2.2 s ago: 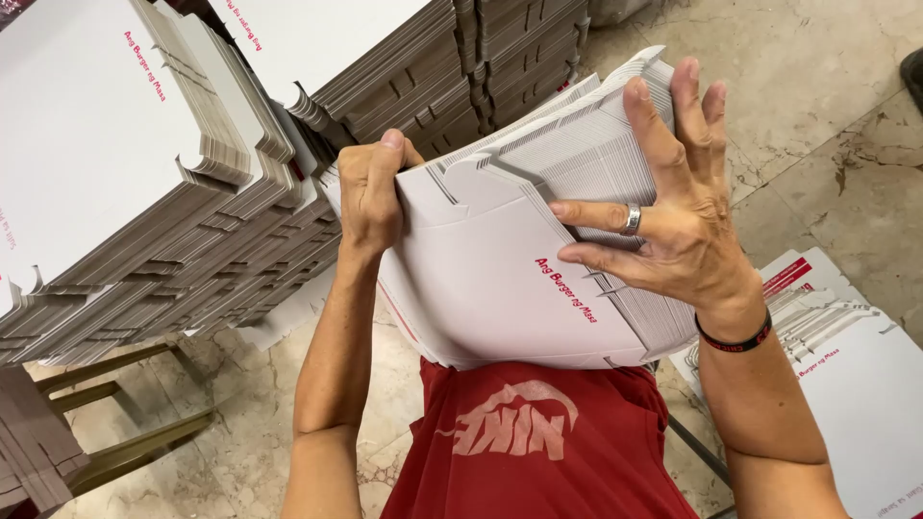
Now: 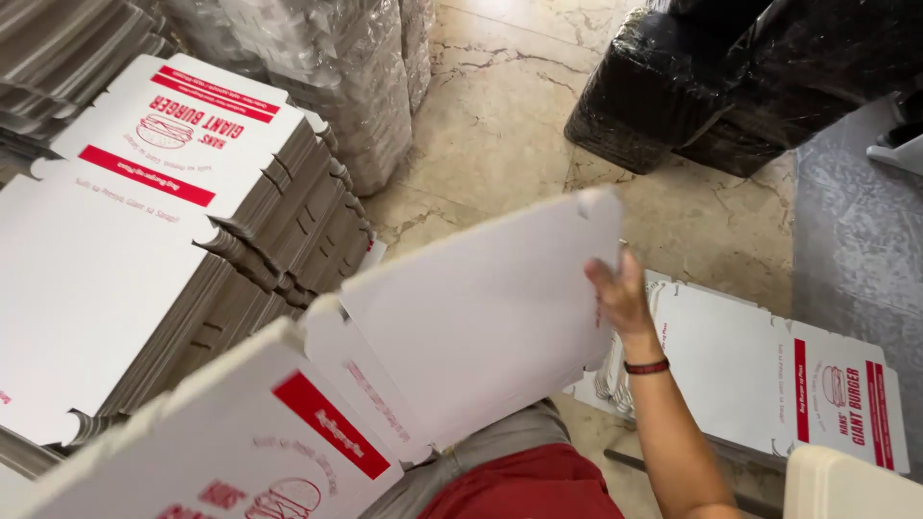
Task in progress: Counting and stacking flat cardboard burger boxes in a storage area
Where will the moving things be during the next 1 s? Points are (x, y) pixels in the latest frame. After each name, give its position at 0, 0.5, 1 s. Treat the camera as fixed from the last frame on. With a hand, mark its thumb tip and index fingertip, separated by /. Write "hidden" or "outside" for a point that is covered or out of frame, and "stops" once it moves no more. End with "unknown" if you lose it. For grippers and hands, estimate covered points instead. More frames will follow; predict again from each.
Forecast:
bundle of flat white burger boxes: (339, 382) (460, 452) (433, 434)
right hand: (568, 254)/(575, 251) (664, 340)/(634, 340) (657, 301)/(628, 294)

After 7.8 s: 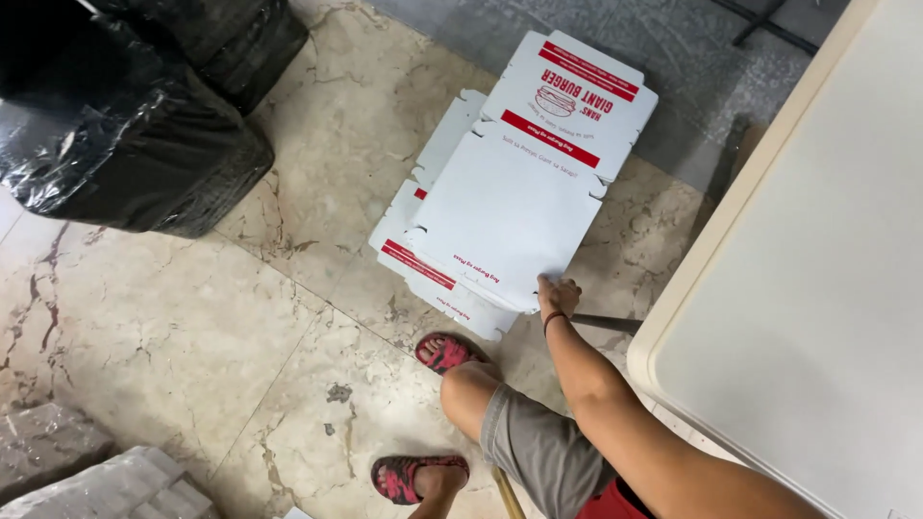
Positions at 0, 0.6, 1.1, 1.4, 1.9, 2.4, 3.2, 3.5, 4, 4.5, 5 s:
bundle of flat white burger boxes: (534, 170) (536, 160) (535, 162) (536, 164) (537, 164) (536, 136) outside outside outside outside outside
left hand: (459, 462)/(446, 470) (450, 451)/(439, 449) (436, 442)/(446, 435) (430, 449)/(434, 434) (458, 452)/(442, 455) (379, 430)/(360, 411) outside outside outside outside outside
right hand: (542, 276)/(558, 287) (539, 265)/(557, 275) (539, 261)/(560, 276) (539, 260)/(557, 272) (553, 236)/(549, 247) (522, 181)/(531, 189) outside outside (355, 501)/(370, 446) (452, 478)/(432, 433) outside

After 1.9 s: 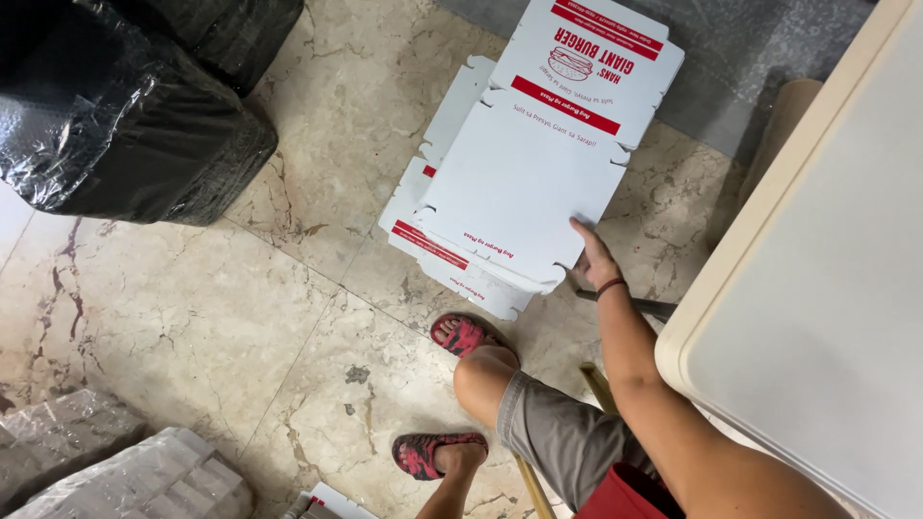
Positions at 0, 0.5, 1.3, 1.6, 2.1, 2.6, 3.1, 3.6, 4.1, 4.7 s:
bundle of flat white burger boxes: (551, 141) (549, 116) outside outside outside outside outside outside outside outside
left hand: (476, 439)/(461, 440) (394, 430)/(375, 409) outside outside outside outside outside outside outside outside
right hand: (569, 218)/(566, 230) (535, 166)/(545, 175) outside outside (373, 506)/(385, 449) (469, 495)/(447, 446) outside (638, 516)/(579, 469) outside (452, 471)/(452, 406)

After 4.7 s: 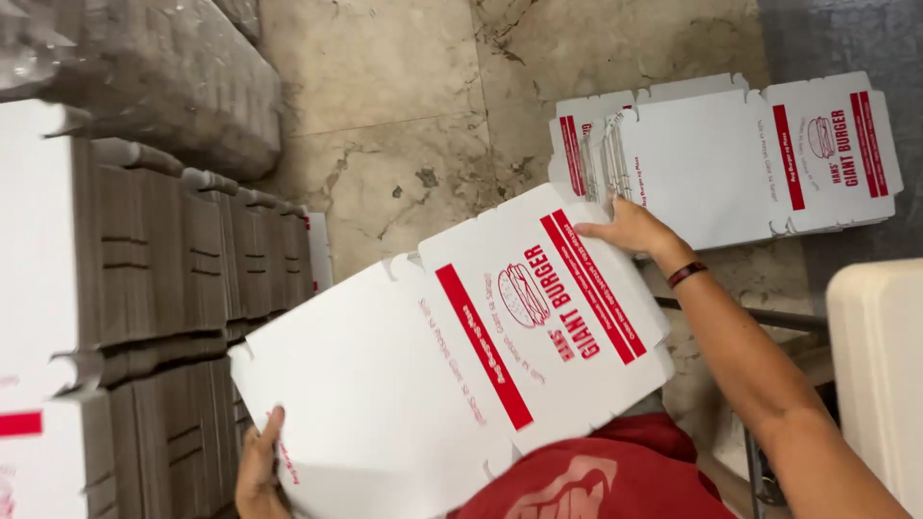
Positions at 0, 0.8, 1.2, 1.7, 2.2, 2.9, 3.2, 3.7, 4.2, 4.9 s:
bundle of flat white burger boxes: (454, 360) (453, 367) (495, 425) (468, 418) (491, 471) (484, 472) (486, 474) (479, 466) (483, 475) (486, 471)
left hand: (279, 406)/(289, 402) (334, 297)/(304, 279) (308, 339)/(363, 371) (268, 379)/(319, 413) (258, 433)/(317, 460) (260, 454)/(324, 473) (258, 465)/(323, 483) (255, 465)/(318, 479) (261, 458)/(324, 473) (268, 454)/(328, 471)
right hand: (570, 226)/(593, 201) (450, 217)/(508, 201) (408, 377)/(463, 326) (512, 435)/(479, 376) (570, 446)/(555, 446) (555, 404)/(511, 406) (569, 466)/(517, 415) (546, 390)/(511, 361) (561, 470)/(514, 417) (571, 472)/(513, 417)

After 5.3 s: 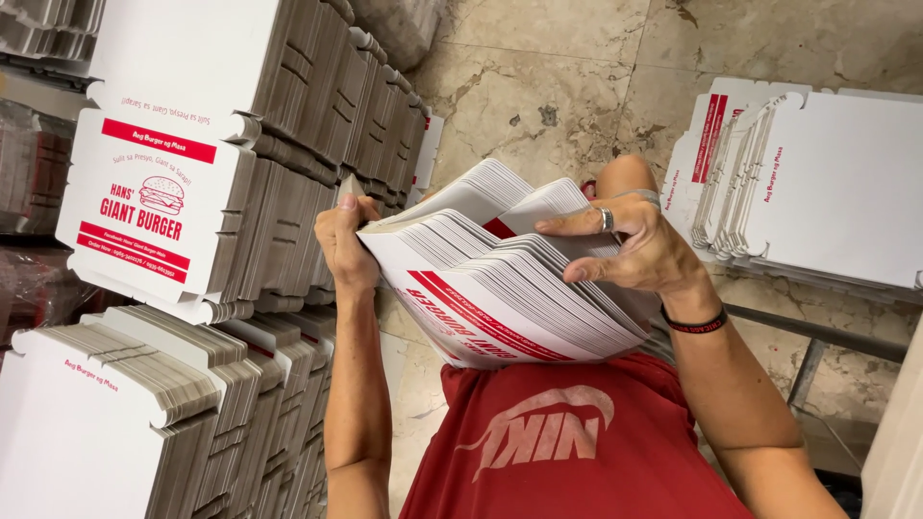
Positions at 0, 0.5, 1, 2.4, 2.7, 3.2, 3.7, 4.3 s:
right hand: (561, 279)/(544, 227) (570, 290)/(536, 209) (556, 275)/(538, 209) (549, 220)/(527, 213) (540, 291)/(521, 219) (540, 231)/(540, 207) (530, 295)/(515, 225) (535, 239)/(533, 218)

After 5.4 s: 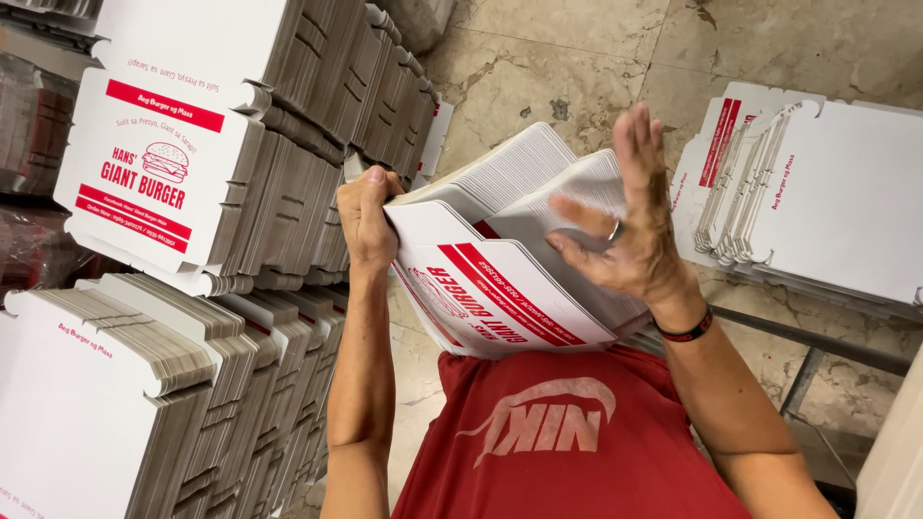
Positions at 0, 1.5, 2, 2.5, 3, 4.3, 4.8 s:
bundle of flat white burger boxes: (512, 252) (582, 247) (477, 227) (490, 243) (482, 227) (420, 181) (361, 140)
thin batch of flat white burger boxes: hidden (819, 45) outside outside hidden hidden hidden
left hand: (376, 173)/(391, 215) (587, 112)/(591, 54) (368, 155)/(338, 171) (341, 176)/(353, 192) (310, 223)/(298, 227) (261, 317)/(259, 319) unknown
right hand: (546, 225)/(544, 199) outside unknown

